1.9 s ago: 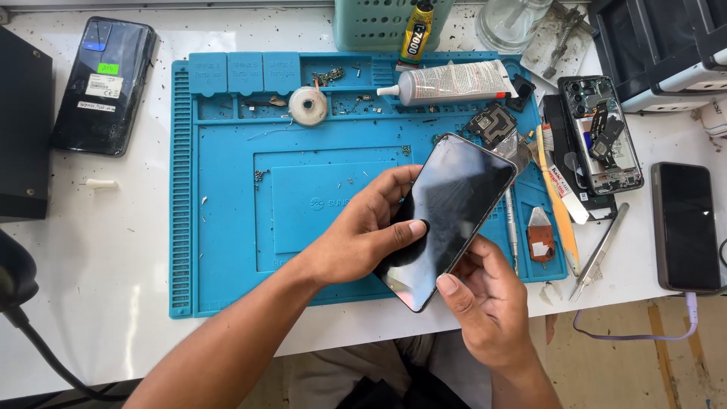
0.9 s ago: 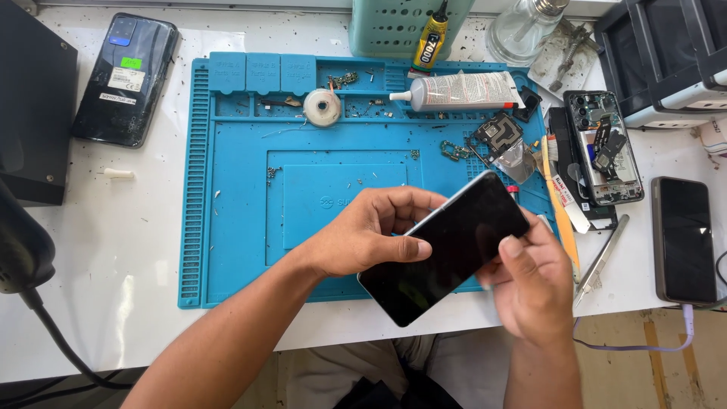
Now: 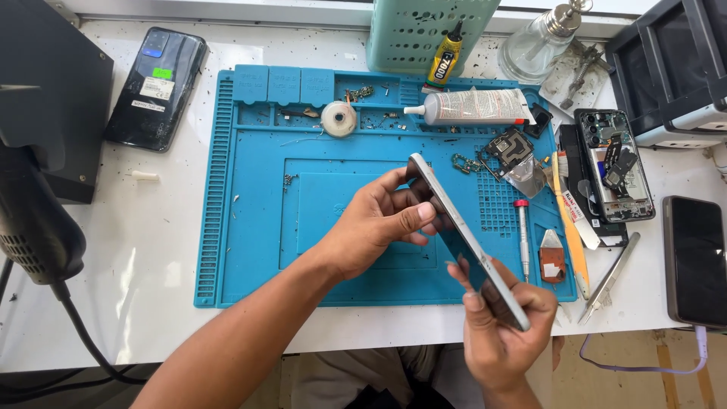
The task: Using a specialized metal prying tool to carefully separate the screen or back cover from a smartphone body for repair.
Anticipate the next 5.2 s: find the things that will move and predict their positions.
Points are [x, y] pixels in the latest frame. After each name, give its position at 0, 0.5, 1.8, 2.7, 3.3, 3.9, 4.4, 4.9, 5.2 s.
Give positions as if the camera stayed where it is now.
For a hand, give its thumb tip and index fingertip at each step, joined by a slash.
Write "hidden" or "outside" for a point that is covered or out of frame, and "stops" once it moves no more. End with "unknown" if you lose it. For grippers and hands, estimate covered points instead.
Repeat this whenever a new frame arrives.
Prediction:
black-screen smartphone with silver frame: [468, 242] [445, 263] [439, 261] [432, 217] [424, 194] [417, 199] stops
left hand: [429, 211]/[434, 176] [434, 218]/[447, 205] [391, 176]/[461, 215] [437, 244]/[451, 215] [425, 208]/[429, 183] [432, 215]/[421, 189] [435, 217]/[419, 196] [433, 216]/[417, 195] [432, 216]/[421, 186]
right hand: [470, 300]/[505, 301] [413, 327]/[462, 323] [512, 275]/[505, 228] [415, 294]/[447, 256] [433, 280]/[434, 237] [452, 276]/[440, 263] [447, 281]/[436, 277] [446, 277]/[435, 272] [447, 275]/[435, 272]

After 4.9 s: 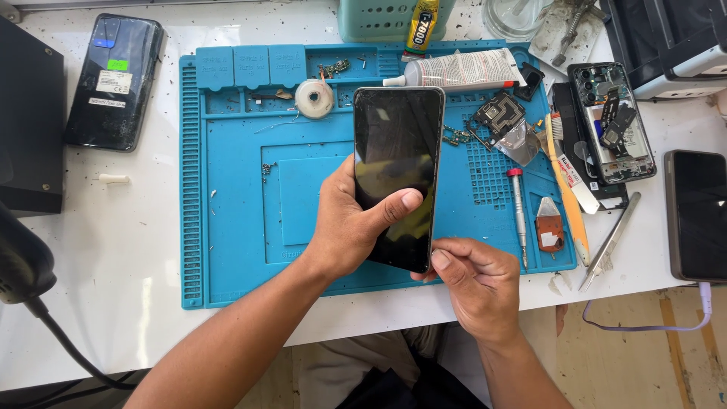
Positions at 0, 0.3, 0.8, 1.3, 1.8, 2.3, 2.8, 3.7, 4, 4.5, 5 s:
black-screen smartphone with silver frame: [396, 178] [400, 178] [394, 175] [378, 166] [381, 165] [381, 168] [387, 175] [389, 180] [388, 182] [388, 180] [386, 176]
metal pry tool with orange-brown grip: [549, 225] [549, 225] [549, 225] [549, 225] [549, 225] [551, 225] [555, 224] [561, 223] [512, 238] [477, 246] [468, 256]
left hand: [417, 194]/[400, 173] [416, 194]/[403, 163] [414, 190]/[397, 168] [405, 178]/[385, 139] [406, 179]/[390, 149] [404, 174]/[389, 147] [404, 177]/[395, 153] stops
right hand: [437, 257]/[426, 251] [438, 254]/[427, 251] [437, 247]/[426, 247] [434, 230]/[429, 232] [490, 232]/[492, 218] [543, 239]/[553, 218] [575, 222]/[572, 213] [582, 219]/[587, 220] [529, 232]/[531, 228] [494, 242]/[493, 210] [457, 257]/[461, 233]

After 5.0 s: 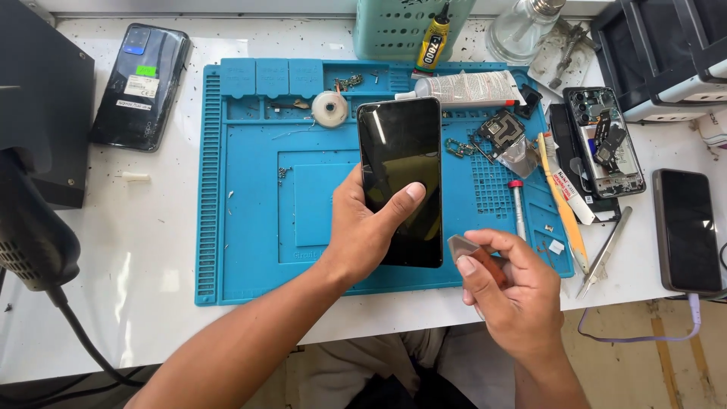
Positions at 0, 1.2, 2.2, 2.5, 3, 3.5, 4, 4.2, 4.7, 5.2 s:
left hand: [418, 187]/[411, 165] [413, 186]/[405, 167] [412, 191]/[399, 176] [411, 192]/[397, 174] [405, 195]/[409, 178] [430, 196]/[413, 205] [428, 197]/[427, 194] [424, 194]/[421, 201] [430, 194]/[427, 202] [435, 199]/[433, 201]
right hand: [465, 262]/[468, 240] [464, 267]/[462, 254] [462, 269]/[457, 258] [458, 266]/[450, 254] [451, 261]/[451, 252] [456, 263]/[456, 252] [453, 265]/[456, 255] [456, 260]/[454, 253] [453, 258]/[448, 250] [445, 260]/[449, 247]

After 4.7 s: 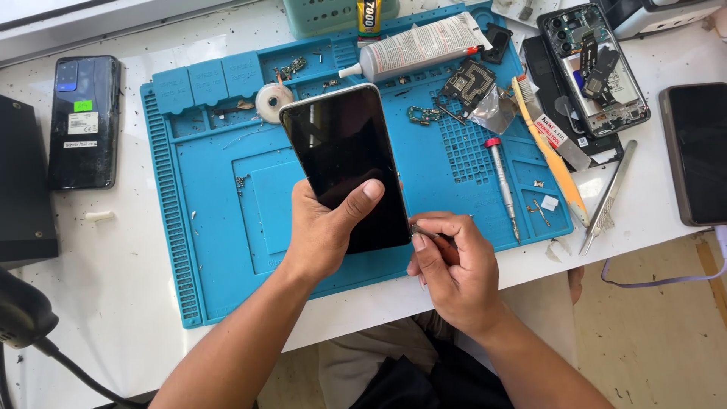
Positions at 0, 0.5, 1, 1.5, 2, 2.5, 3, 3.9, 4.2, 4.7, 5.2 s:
metal pry tool with orange-brown grip: [435, 243] [433, 242] [426, 244] [439, 242] [432, 241] [437, 247] [443, 249] [431, 244] [432, 245] [432, 243] [452, 236]
left hand: [380, 177]/[383, 185] [381, 184]/[387, 183] [380, 182]/[388, 173] [372, 181]/[380, 180] [367, 183]/[386, 167] [365, 184]/[387, 163] [377, 182]/[387, 184] [376, 191]/[389, 173] [375, 189]/[391, 173] [382, 196]/[388, 184] [370, 184]/[376, 167]
right hand: [425, 238]/[419, 229] [418, 241]/[421, 226] [419, 243]/[414, 225] [428, 243]/[423, 229] [420, 245]/[423, 227] [426, 251]/[424, 232] [432, 248]/[426, 236] [422, 248]/[422, 226] [422, 250]/[422, 228] [423, 243]/[422, 223] [447, 248]/[450, 237]

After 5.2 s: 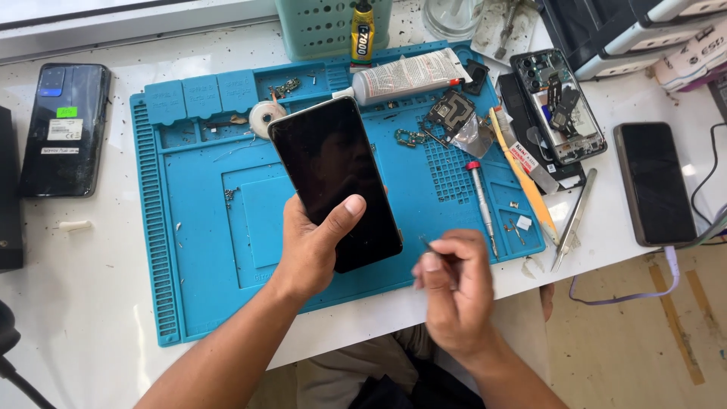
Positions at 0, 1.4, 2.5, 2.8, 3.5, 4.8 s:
black-screen smartphone with silver frame: [336, 185] [350, 188] [354, 191] [357, 192] [355, 195] [358, 185]
metal pry tool with orange-brown grip: [435, 251] [515, 218] stops
left hand: [361, 199]/[365, 184] [350, 195]/[357, 195] [359, 198]/[353, 210] [362, 201]/[358, 212] [371, 204]/[360, 218] [362, 194]/[369, 192]
right hand: [431, 262]/[434, 252] [411, 236]/[407, 219] [405, 244]/[402, 233] [406, 249]/[404, 242] [406, 253]/[397, 248] [407, 237]/[405, 220]

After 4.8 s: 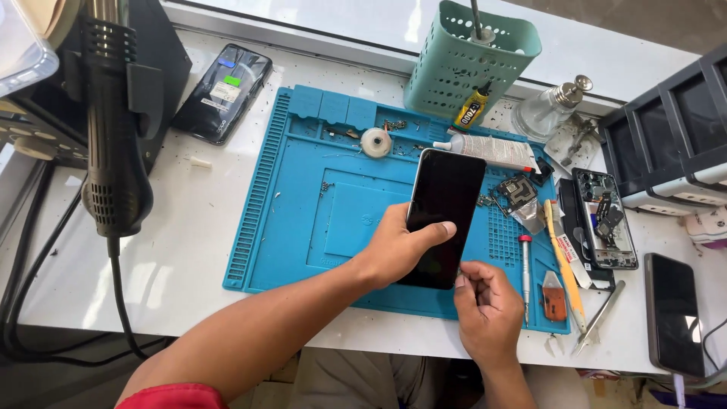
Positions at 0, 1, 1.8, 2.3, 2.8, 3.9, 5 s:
left hand: [453, 225]/[453, 227] [452, 225]/[445, 233] [450, 224]/[449, 228] [447, 221]/[443, 228] [453, 233]/[442, 244] [449, 223]/[443, 228] [443, 225]/[438, 234]
right hand: [462, 279]/[463, 264] [462, 278]/[461, 266] [461, 281]/[461, 267] [460, 277]/[461, 262] [462, 285]/[462, 270] [468, 272]/[457, 269] [482, 275]/[460, 261]

